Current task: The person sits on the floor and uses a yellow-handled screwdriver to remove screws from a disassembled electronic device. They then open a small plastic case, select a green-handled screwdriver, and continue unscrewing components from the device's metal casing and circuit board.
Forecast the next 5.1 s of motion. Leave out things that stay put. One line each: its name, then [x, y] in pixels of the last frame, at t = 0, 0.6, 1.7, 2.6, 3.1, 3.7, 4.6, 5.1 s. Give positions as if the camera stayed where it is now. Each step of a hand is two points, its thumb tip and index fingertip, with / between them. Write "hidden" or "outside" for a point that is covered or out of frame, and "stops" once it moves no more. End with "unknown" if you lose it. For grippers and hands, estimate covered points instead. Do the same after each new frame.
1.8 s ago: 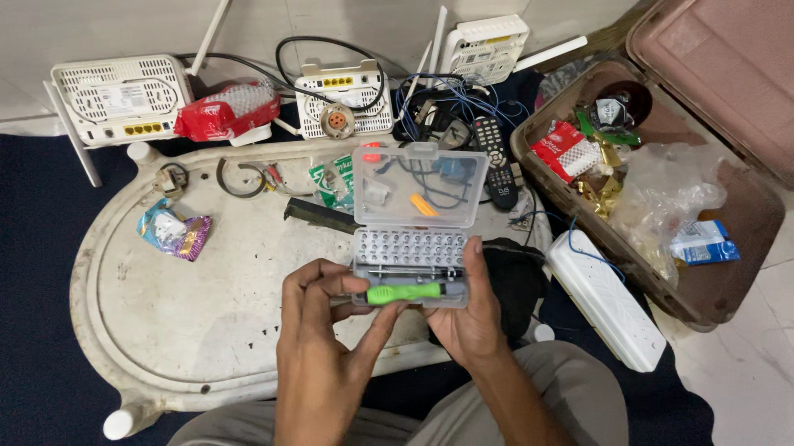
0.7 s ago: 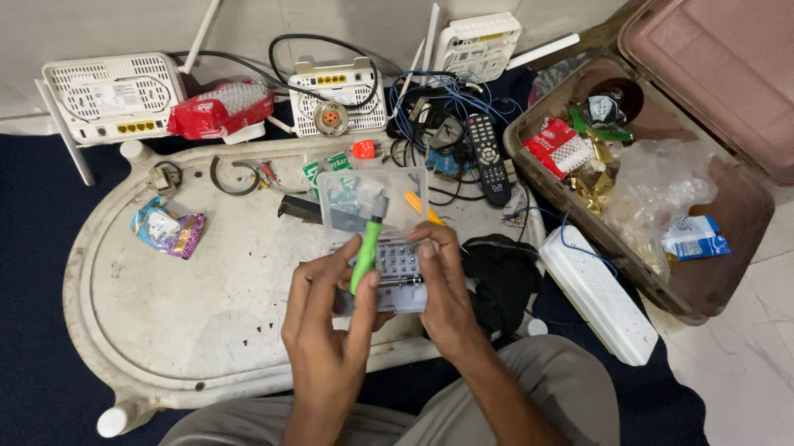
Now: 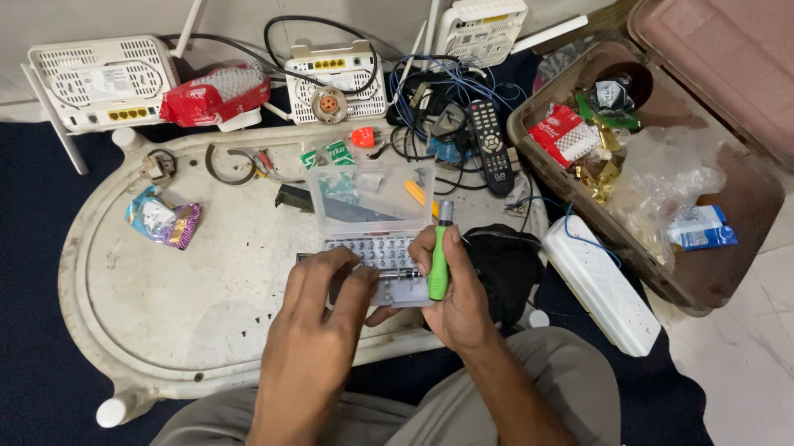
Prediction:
clear plastic screwdriver bit case: [375, 245] [377, 242] [363, 249] [364, 243] [358, 248] [350, 253] [344, 257] [338, 253]
green-handled screwdriver: [440, 254] [448, 250] [445, 262] [449, 257] [444, 263] [433, 264] [429, 275] [422, 268]
metal screwdriver extension shaft: [397, 274] [394, 271] [332, 268] [369, 293] [353, 305] [336, 282] hidden hidden
left hand: [361, 310]/[368, 272] [362, 295]/[361, 262] [311, 265]/[335, 250] [388, 290]/[376, 264] [370, 286]/[363, 260] [355, 281]/[344, 255] [375, 283]/[363, 262] [359, 281]/[345, 264]
right hand: [460, 232]/[431, 266] [468, 225]/[434, 261] [462, 234]/[436, 279] [470, 230]/[406, 216] [464, 235]/[397, 209] [452, 235]/[385, 207] [442, 241]/[383, 228] [437, 240]/[372, 224]

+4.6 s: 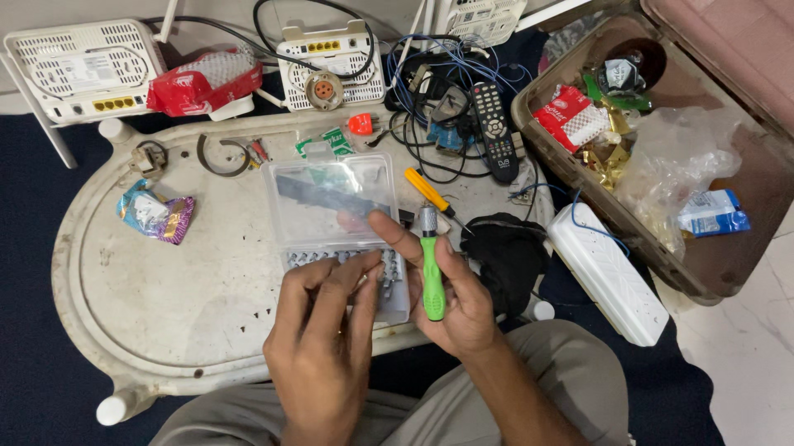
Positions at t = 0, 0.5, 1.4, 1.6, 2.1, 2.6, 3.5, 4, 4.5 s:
clear plastic screwdriver bit case: [341, 250] [335, 246] [373, 265] [372, 255] [370, 257] [380, 245] [246, 282] [232, 280] [224, 296]
green-handled screwdriver: [432, 268] [424, 261] [440, 233] [445, 230] [443, 229] [455, 228] [374, 277] [314, 318] [316, 298]
metal screwdriver extension shaft: hidden hidden [271, 266] [274, 260] [289, 278] [305, 296] [246, 317] [224, 325] [262, 309]
left hand: [374, 279]/[362, 257] [357, 277]/[343, 259] [292, 260]/[302, 242] [297, 258]/[312, 247] [299, 258]/[309, 246] [333, 279]/[323, 274] [242, 315]/[236, 312] [243, 293]/[243, 290] [276, 299]/[274, 283]
right hand: [445, 232]/[382, 219] [440, 232]/[371, 214] [468, 205]/[420, 165] [463, 206]/[411, 180] [460, 206]/[411, 217] [473, 207]/[429, 218] [374, 257]/[333, 255] [309, 321]/[292, 324] [308, 317]/[297, 302]

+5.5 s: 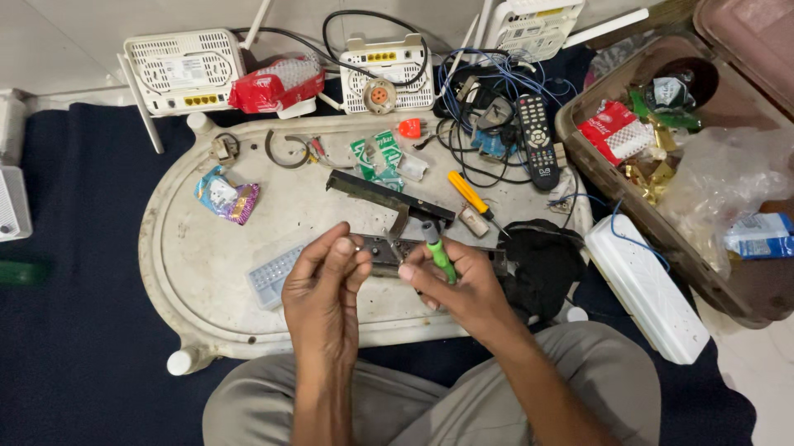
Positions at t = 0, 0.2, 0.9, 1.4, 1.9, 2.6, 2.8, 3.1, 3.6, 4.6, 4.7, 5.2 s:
green-handled screwdriver: [439, 253] [437, 256] [460, 230] [458, 237] [454, 247] [450, 246] [459, 249] [431, 262] [411, 269] [409, 284] stops
metal screwdriver extension shaft: [401, 256] [401, 265] [430, 252] [414, 256] [409, 259] [405, 261] [397, 259] [376, 258] [322, 264] [328, 269] [337, 268] [350, 266]
small screwdriver bit: [360, 249] [386, 247] [406, 273] [387, 265] [381, 267] [375, 272] [363, 265] [350, 253] [275, 266] [286, 260] [304, 260] [320, 258]
left hand: [342, 245]/[343, 228] [349, 247]/[349, 231] [393, 279]/[390, 268] [374, 274]/[371, 261] [373, 279]/[364, 263] [388, 287]/[373, 255] [381, 277]/[372, 256] [381, 270]/[364, 238] [323, 272]/[284, 240] [330, 271]/[295, 240] [343, 272]/[315, 243] [356, 272]/[333, 246]
right hand: [406, 274]/[406, 267] [405, 283]/[409, 274] [452, 243]/[437, 235] [437, 254]/[429, 243] [435, 257]/[424, 249] [428, 261]/[419, 252] [428, 259]/[413, 256] [404, 267]/[389, 258] [387, 278]/[384, 251] [391, 290]/[384, 271] stops

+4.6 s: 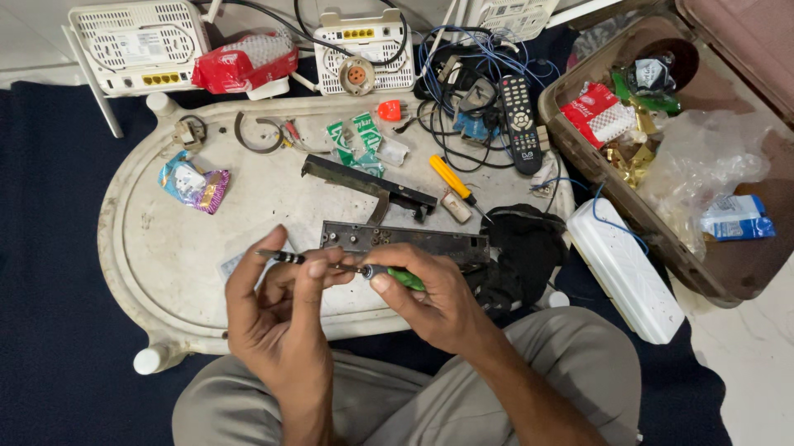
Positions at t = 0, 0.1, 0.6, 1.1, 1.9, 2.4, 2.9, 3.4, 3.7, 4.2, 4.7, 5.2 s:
green-handled screwdriver: [397, 276] [397, 276] [400, 273] [396, 268] [440, 189] [467, 176] [482, 187] [494, 202] [497, 209] stops
metal screwdriver extension shaft: [310, 261] [320, 260] [334, 258] [333, 245] hidden hidden hidden hidden hidden hidden hidden hidden
small screwdriver bit: [264, 253] [284, 252] [301, 249] [308, 237] hidden hidden hidden hidden hidden hidden hidden hidden
left hand: [312, 264]/[273, 230] [327, 264]/[296, 233] [341, 265]/[315, 237] [347, 258]/[332, 238] [434, 241]/[428, 221] [471, 231]/[472, 214] [477, 235]/[477, 219] [482, 240]/[485, 219] [485, 241]/[487, 219] [480, 242]/[480, 226] [482, 245]/[481, 227] [480, 247]/[475, 232]
right hand: [378, 282]/[370, 263] [379, 281]/[370, 260] [379, 276]/[371, 258] [373, 280]/[381, 252] [439, 222]/[449, 197] [473, 212]/[471, 190] [481, 216]/[481, 206] [488, 229]/[494, 217] [493, 232]/[502, 219] [496, 228]/[490, 218] [495, 228]/[490, 221] [498, 230]/[485, 217]

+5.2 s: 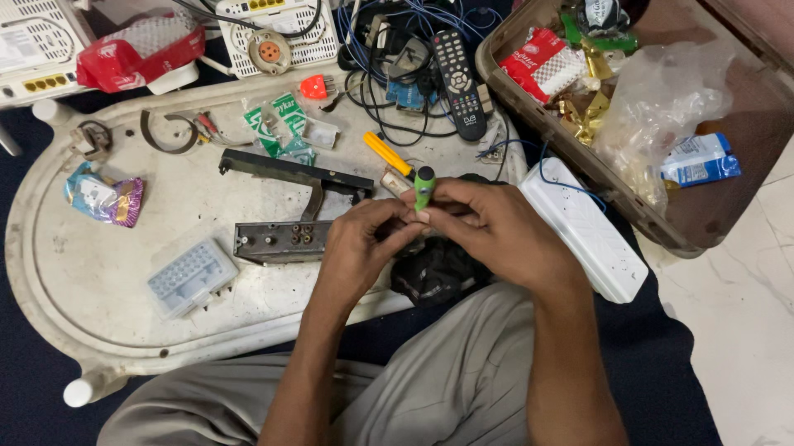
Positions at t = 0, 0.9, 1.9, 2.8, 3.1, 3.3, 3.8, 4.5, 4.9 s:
green-handled screwdriver: [423, 191] [433, 189] [431, 182] [415, 191] [418, 193] [422, 191] [440, 175] [434, 175] [434, 178]
left hand: [417, 232]/[411, 216] [418, 227]/[417, 210] [418, 226]/[415, 208] [419, 234]/[404, 212] [414, 226]/[408, 211] [415, 227]/[407, 210] [388, 220]/[406, 205] [413, 225]/[414, 210] [411, 226]/[416, 209]
right hand: [425, 215]/[414, 201] [420, 218]/[410, 187] [427, 209]/[421, 177] [412, 217]/[422, 187] [412, 219]/[422, 185] [407, 213]/[420, 186] [427, 197]/[423, 172] [422, 199]/[422, 177] [421, 202]/[424, 184]

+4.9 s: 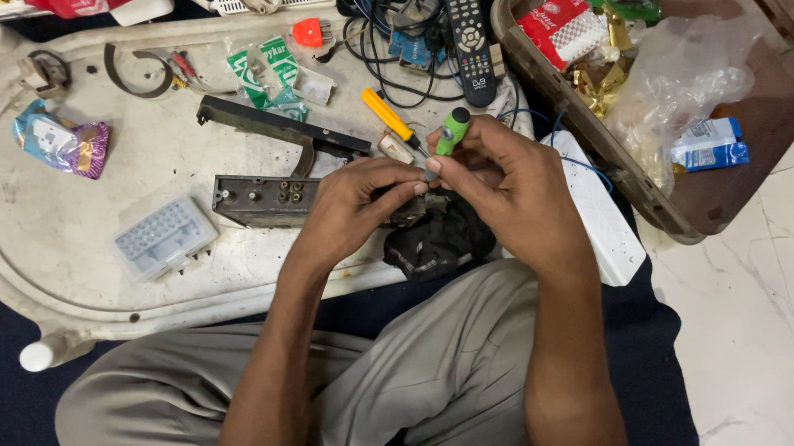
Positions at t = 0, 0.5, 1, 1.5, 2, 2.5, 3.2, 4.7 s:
green-handled screwdriver: [449, 139] [455, 139] [452, 146] [453, 147] [453, 148] [450, 149] [444, 155] [413, 143]
left hand: [417, 191]/[423, 173] [420, 191]/[425, 171] [418, 189]/[421, 172] [418, 189]/[424, 173] [418, 190]/[422, 174] [422, 190]/[419, 172] [422, 197]/[422, 169] [422, 181]/[402, 168]
right hand: [436, 163]/[440, 144] [442, 165]/[435, 138] [442, 172]/[431, 140] [444, 173]/[436, 144] [441, 178]/[429, 148] [431, 182]/[419, 152] [429, 180]/[408, 147] [406, 171]/[414, 142]

